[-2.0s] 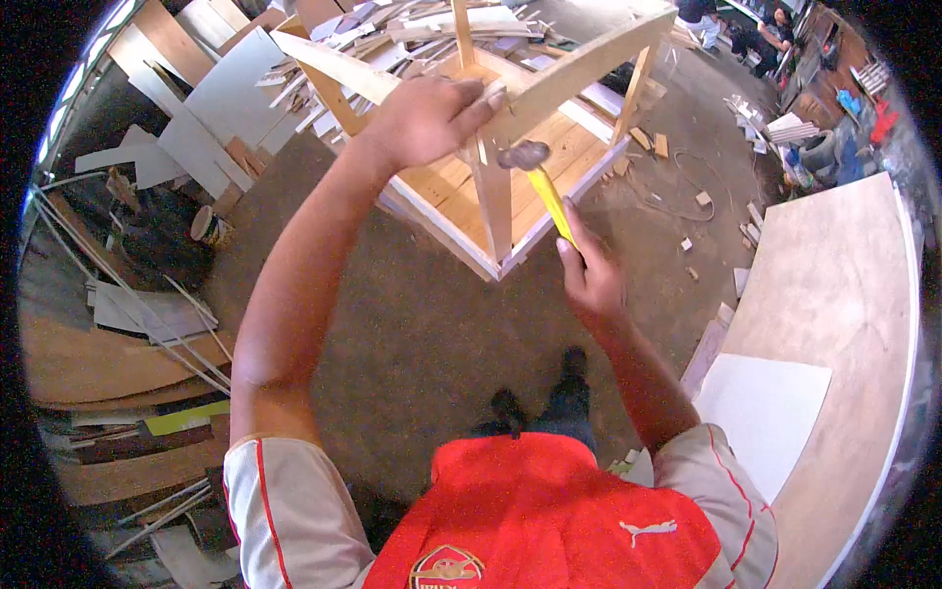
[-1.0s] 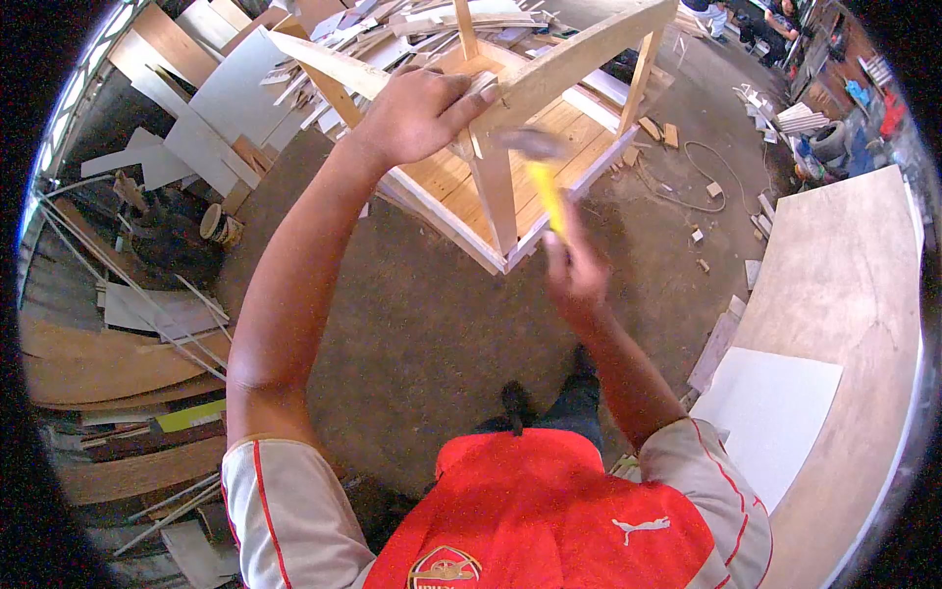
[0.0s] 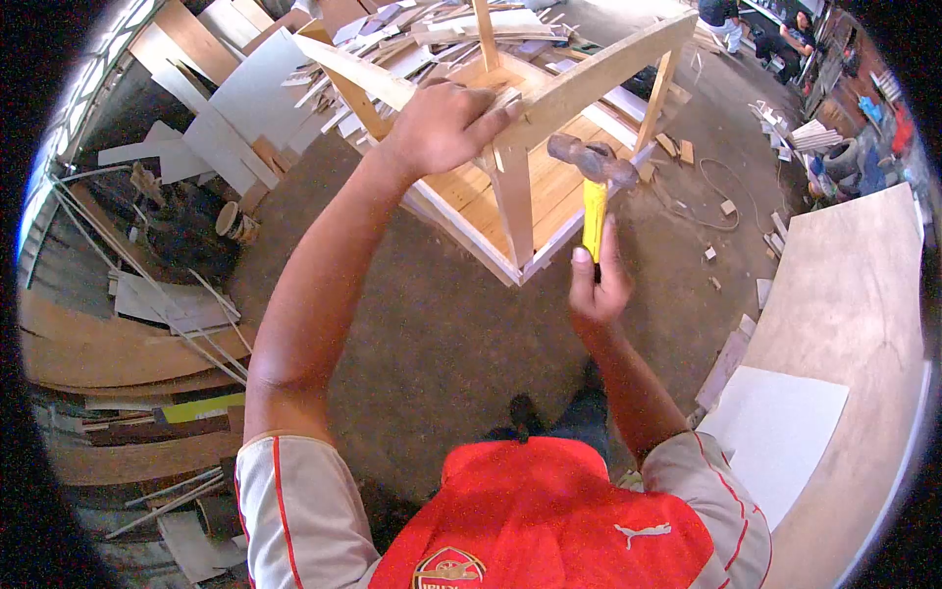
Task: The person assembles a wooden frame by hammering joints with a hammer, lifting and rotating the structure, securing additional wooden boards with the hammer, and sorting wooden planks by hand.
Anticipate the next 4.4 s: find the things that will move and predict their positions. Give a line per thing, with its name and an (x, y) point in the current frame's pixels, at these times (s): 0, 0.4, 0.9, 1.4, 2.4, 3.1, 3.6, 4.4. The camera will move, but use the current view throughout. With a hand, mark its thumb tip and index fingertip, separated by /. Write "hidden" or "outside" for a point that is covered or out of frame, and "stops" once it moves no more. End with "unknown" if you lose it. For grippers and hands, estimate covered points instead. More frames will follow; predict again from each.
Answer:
yellow-handled hammer: (593, 206) (597, 204) (601, 217) (561, 211) (595, 234) (609, 223) (560, 235) (681, 166)
left hand: (511, 110)/(477, 120) (509, 113)/(487, 116) (513, 106)/(476, 124) (513, 105)/(474, 124) (512, 106)/(475, 123) (504, 107)/(489, 109) (528, 111)/(482, 111) (725, 155)/(711, 118)
right hand: (578, 253)/(599, 216) (578, 249)/(598, 212) (570, 255)/(594, 219) (557, 246)/(550, 230) (557, 241)/(556, 226) (584, 233)/(577, 233) (564, 260)/(565, 255) (708, 182)/(708, 168)

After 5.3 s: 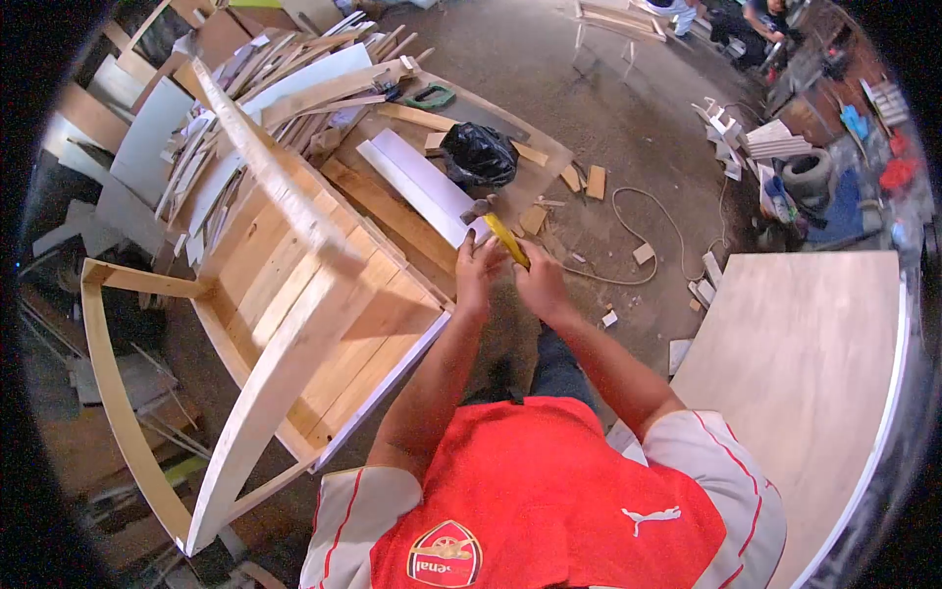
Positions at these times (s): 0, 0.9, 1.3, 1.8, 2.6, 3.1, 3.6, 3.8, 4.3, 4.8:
yellow-handled hammer: (502, 236) (479, 151) (476, 135) (486, 159) stops
narrow brown wooden plank: (380, 214) (384, 213) (398, 202) (418, 196) (392, 151) (363, 106) (335, 91) stops
narrow white wooden strip: (412, 191) (412, 191) (412, 191) (412, 173) (412, 153) (420, 161) stops
left hand: (492, 239)/(475, 231) (424, 220)/(405, 242) (417, 192)/(410, 210) (436, 192)/(428, 208) (426, 143)/(420, 158) (417, 118)/(407, 134) (393, 135)/(390, 145) (408, 158)/(407, 165) (458, 236)/(456, 234) (447, 453)/(454, 447)
right hand: (520, 265)/(522, 240) (482, 174)/(488, 146) (466, 154)/(468, 139) (459, 188)/(463, 183) (434, 143)/(434, 147) (377, 93)/(376, 92) (351, 107)/(349, 97) (375, 137)/(370, 126) (424, 233)/(418, 232) (434, 296)/(435, 294)

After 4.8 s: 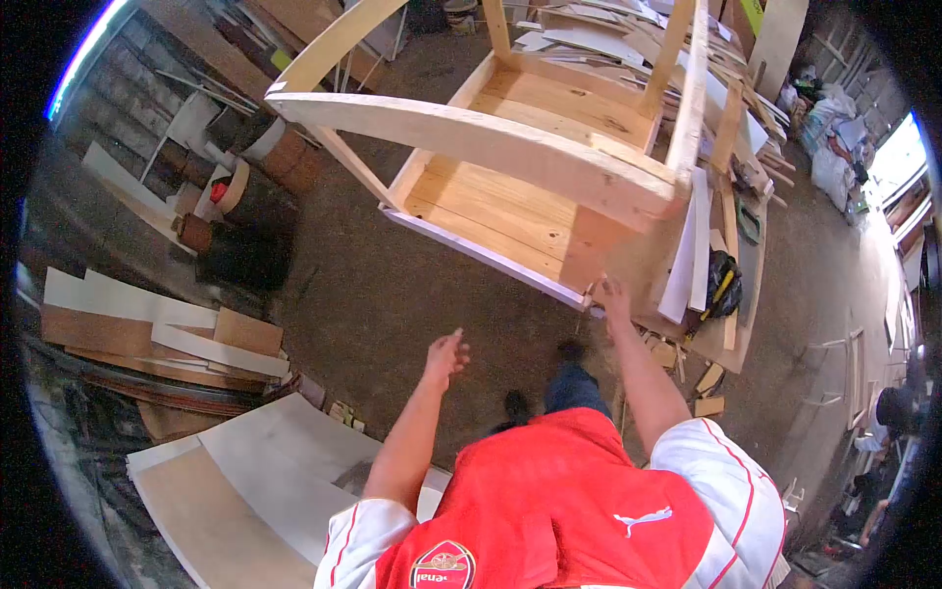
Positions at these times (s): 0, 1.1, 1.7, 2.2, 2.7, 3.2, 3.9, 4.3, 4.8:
wooden table frame with slatted top: (508, 177) (529, 174) (530, 163) (528, 145) (523, 151) (530, 142) (541, 137) (548, 140) (553, 141)
left hand: (458, 332)/(462, 337) (434, 228)/(434, 232) (429, 239)/(428, 239) (418, 204)/(428, 207) (406, 202)/(422, 211) (394, 181)/(412, 192) (418, 186)/(430, 199) (431, 200)/(442, 211) (442, 204)/(428, 199)
right hand: (602, 280)/(602, 280) (596, 286)/(606, 282) (579, 259)/(584, 252) (576, 243)/(583, 236) (576, 261)/(581, 252) (605, 274)/(610, 270) (608, 249)/(613, 246) (620, 240)/(626, 243) (628, 298)/(629, 304)

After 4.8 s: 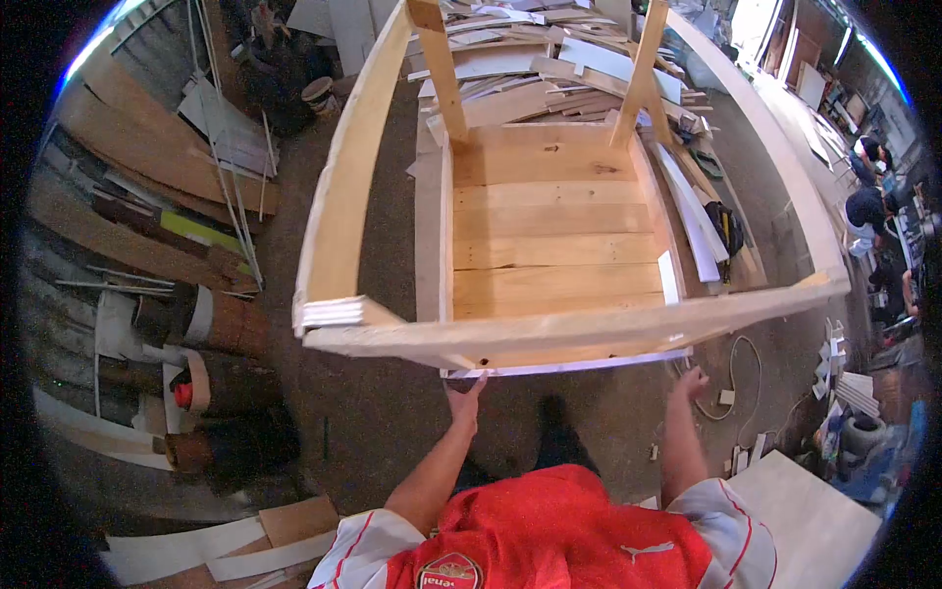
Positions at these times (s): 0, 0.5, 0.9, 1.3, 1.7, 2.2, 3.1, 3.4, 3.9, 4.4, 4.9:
wide light-brown wooden board: (497, 109) (497, 109) (497, 109) (497, 109) (497, 109) (498, 118) (506, 122) (498, 106) (488, 71) (467, 72) (436, 58)
left hand: (480, 378)/(453, 373) (392, 350)/(403, 352) (364, 269)/(376, 274) (369, 186)/(373, 199) (407, 135)/(408, 144) (475, 114)/(481, 102) (502, 111)/(499, 113) (503, 90)/(504, 94) (495, 52)/(494, 57) (468, 61)/(475, 65) (428, 46)/(439, 51)
right hand: (686, 358)/(686, 361) (419, 372)/(427, 363) (376, 276)/(386, 270) (386, 180)/(396, 183) (416, 125)/(429, 133) (451, 139)/(453, 149) (497, 120)/(507, 136) (494, 103)/(505, 116) (484, 72)/(484, 78) (460, 73)/(459, 78) (419, 53)/(425, 63)

